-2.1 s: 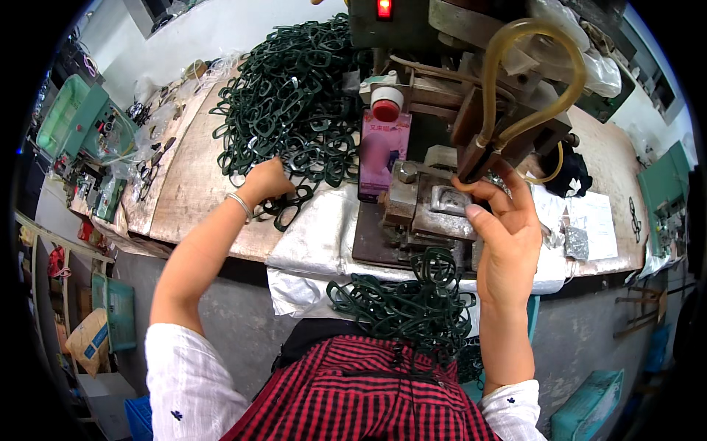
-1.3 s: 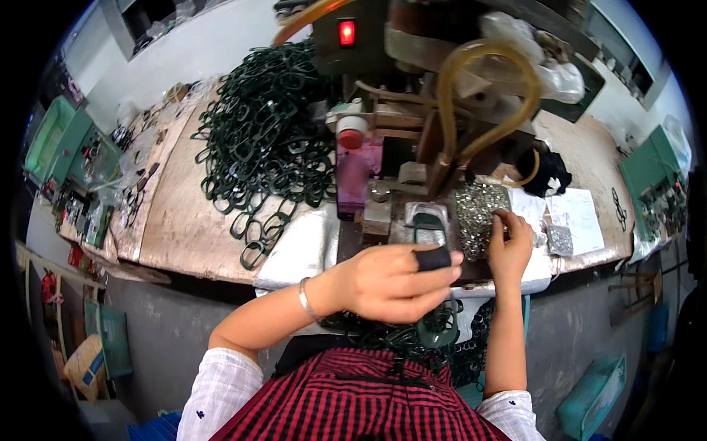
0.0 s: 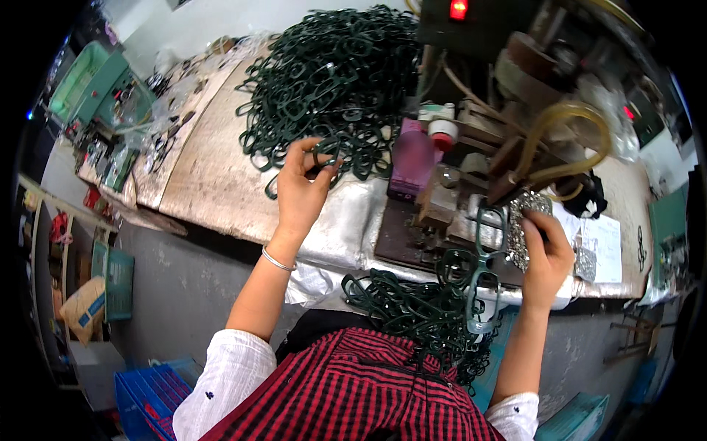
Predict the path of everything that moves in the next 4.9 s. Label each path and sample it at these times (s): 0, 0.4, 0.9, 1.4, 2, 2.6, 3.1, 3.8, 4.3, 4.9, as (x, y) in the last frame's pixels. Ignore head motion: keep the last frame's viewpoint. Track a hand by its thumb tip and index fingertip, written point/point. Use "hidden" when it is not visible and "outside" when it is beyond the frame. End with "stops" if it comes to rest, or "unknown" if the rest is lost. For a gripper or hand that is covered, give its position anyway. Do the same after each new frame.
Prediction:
dark green eyeglass frame: (307, 171) (395, 155) (485, 284) (485, 265) (484, 266) (484, 266) hidden hidden hidden hidden
dark green eyeglass frame: hidden hidden (326, 190) (326, 190) (320, 185) (355, 148) (486, 258) (492, 264) stops
left hand: (335, 164)/(327, 152) (425, 143)/(425, 125) (489, 250)/(496, 289) (490, 237)/(498, 277) (315, 178)/(316, 174) (356, 167)/(352, 154) (458, 256)/(470, 251) (429, 270)/(439, 264) (363, 137)/(355, 132) (391, 137)/(376, 114)
right hand: (527, 227)/(526, 217) (502, 201)/(532, 173) (527, 239)/(534, 228) (512, 212)/(517, 205) (530, 216)/(530, 209) (502, 207)/(520, 184) (512, 220)/(518, 200) (533, 230)/(537, 225) (527, 237)/(530, 231) (500, 203)/(517, 180)

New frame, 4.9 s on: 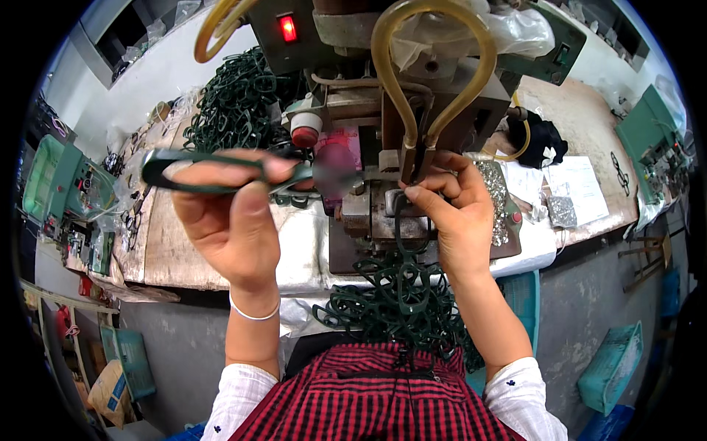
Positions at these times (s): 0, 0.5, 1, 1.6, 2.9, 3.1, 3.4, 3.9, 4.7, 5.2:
dark green eyeglass frame: (254, 173) (419, 260) (420, 257) (420, 257) (419, 277) (415, 262) (415, 263) (415, 263) hidden hidden
dark green eyeglass frame: hidden hidden hidden hidden hidden hidden hidden hidden (412, 274) (415, 260)
left hand: (259, 179)/(240, 167) (408, 266)/(407, 270) (355, 308)/(355, 281) (324, 276)/(336, 265) (393, 272)/(394, 266) (387, 267)/(398, 261) (263, 195)/(260, 189) (275, 186)/(278, 179) (399, 244)/(419, 271) (412, 240)/(429, 264)
right hand: (415, 191)/(432, 161) (478, 210)/(482, 198) (489, 207)/(489, 200) (492, 217)/(491, 208) (483, 199)/(487, 193) (481, 196)/(483, 190) (472, 199)/(474, 191) (444, 203)/(449, 189) (463, 206)/(468, 191) (488, 204)/(491, 196)

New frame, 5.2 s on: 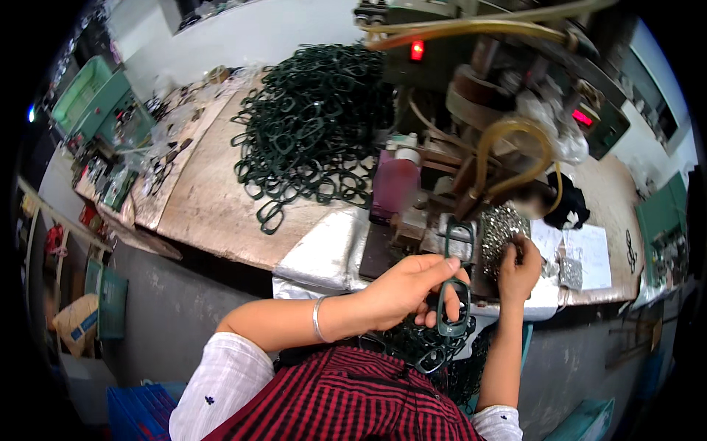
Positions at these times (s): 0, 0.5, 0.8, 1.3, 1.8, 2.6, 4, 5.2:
dark green eyeglass frame: hidden hidden (330, 188) (371, 132) (324, 151) (320, 172) (490, 266) hidden
left hand: (453, 261)/(460, 286) (353, 167)/(332, 129) (331, 196)/(337, 185) (412, 166)/(409, 150) (413, 172)/(418, 146) (372, 173)/(378, 163) outside outside
right hand: (512, 249)/(516, 242) (499, 243)/(502, 238) (496, 252)/(499, 243) (466, 219)/(483, 193) (500, 249)/(508, 238) (465, 223)/(477, 206) (518, 244)/(519, 235) (477, 244)/(498, 202)

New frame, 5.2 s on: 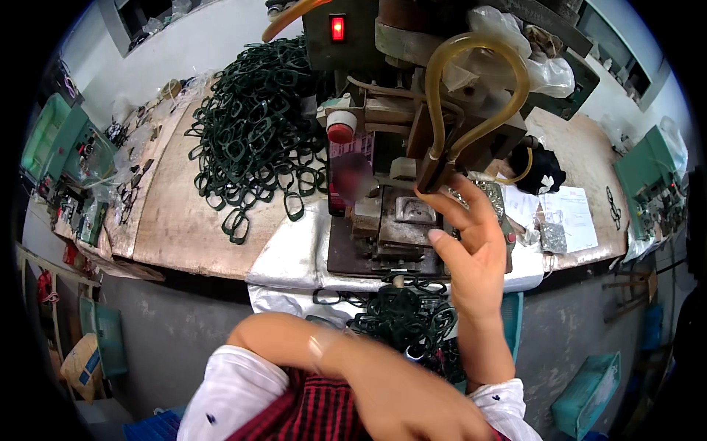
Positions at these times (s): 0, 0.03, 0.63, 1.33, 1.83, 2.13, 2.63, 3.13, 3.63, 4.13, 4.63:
dark green eyeglass frame: (291, 194) (291, 194) (338, 276) (419, 267) (416, 263) (416, 263) (416, 263) hidden hidden hidden hidden
dark green eyeglass frame: hidden hidden hidden hidden hidden (269, 179) (301, 124) (417, 264) stops
left hand: outside (414, 425)/(420, 428) (338, 258)/(343, 248) (380, 280)/(388, 269) (294, 174)/(296, 171) (262, 178)/(263, 174) (317, 144)/(289, 134) (411, 273)/(406, 277) (367, 263)/(360, 249) (257, 165)/(259, 148) (263, 168)/(263, 163)
right hand: (435, 225)/(453, 175) (443, 229)/(459, 181) (481, 228)/(484, 227) (468, 224)/(475, 218) (472, 219)/(474, 213) (471, 237)/(473, 229) (416, 204)/(444, 165) (476, 225)/(480, 220) (474, 222)/(478, 216) (488, 232)/(490, 228) (428, 201)/(446, 173)

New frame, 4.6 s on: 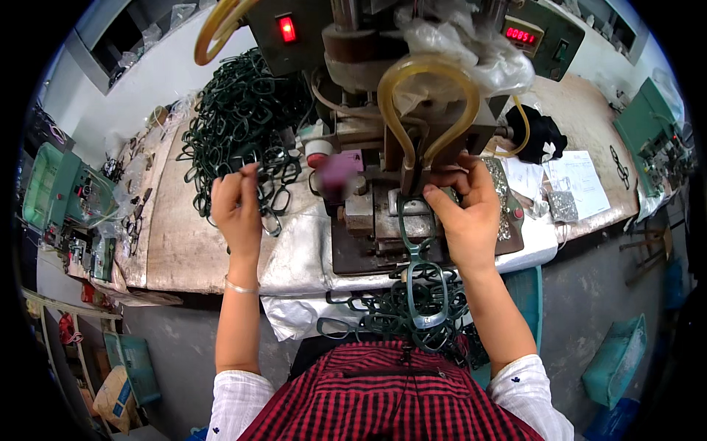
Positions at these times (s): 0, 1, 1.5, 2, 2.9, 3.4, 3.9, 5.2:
dark green eyeglass frame: (252, 182) (431, 256) (425, 257) (425, 257) hidden hidden hidden hidden
dark green eyeglass frame: hidden hidden hidden (254, 223) (431, 253) (447, 243) (438, 251) hidden
dark green eyeglass frame: hidden hidden hidden hidden (243, 239) (243, 239) (241, 241) (430, 264)
left hand: (256, 177)/(257, 172) (417, 237)/(437, 255) (241, 190)/(242, 188) (263, 202)/(253, 202) (412, 273)/(414, 271) (418, 283)/(420, 272) (242, 220)/(230, 222) (413, 241)/(446, 266)
right hand: (426, 189)/(442, 157) (473, 204)/(480, 196) (478, 191)/(478, 183) (470, 210)/(469, 199) (481, 212)/(487, 206) (493, 187)/(496, 188) (473, 189)/(474, 180) (484, 209)/(489, 200)

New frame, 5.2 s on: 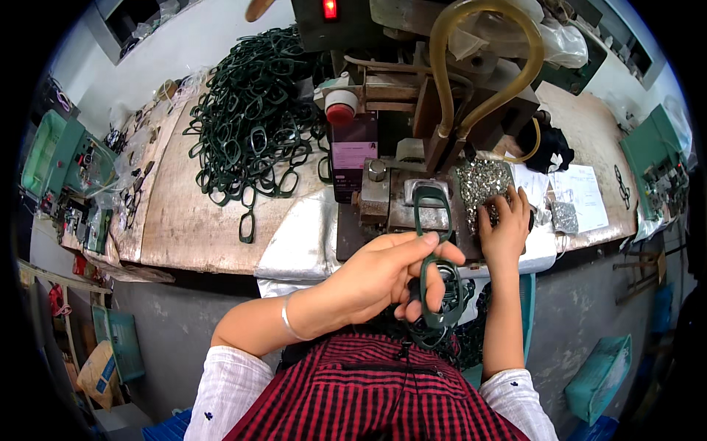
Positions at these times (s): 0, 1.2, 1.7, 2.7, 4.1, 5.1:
dark green eyeglass frame: (435, 259) (450, 246) (450, 246) hidden hidden hidden
dark green eyeglass frame: (247, 215) (241, 217) (264, 157) (438, 245) (447, 242) hidden
dark green eyeglass frame: hidden hidden hidden hidden (254, 151) (437, 243)
left hand: (425, 233)/(453, 261) (250, 224)/(239, 218) (278, 176)/(274, 166) (429, 263)/(430, 260) (249, 155)/(253, 157) (429, 267)/(424, 262)
right hand: (489, 211)/(495, 203) (493, 208)/(496, 201) (445, 180)/(462, 150) (499, 202)/(501, 197) (447, 180)/(465, 147) (501, 201)/(503, 195)

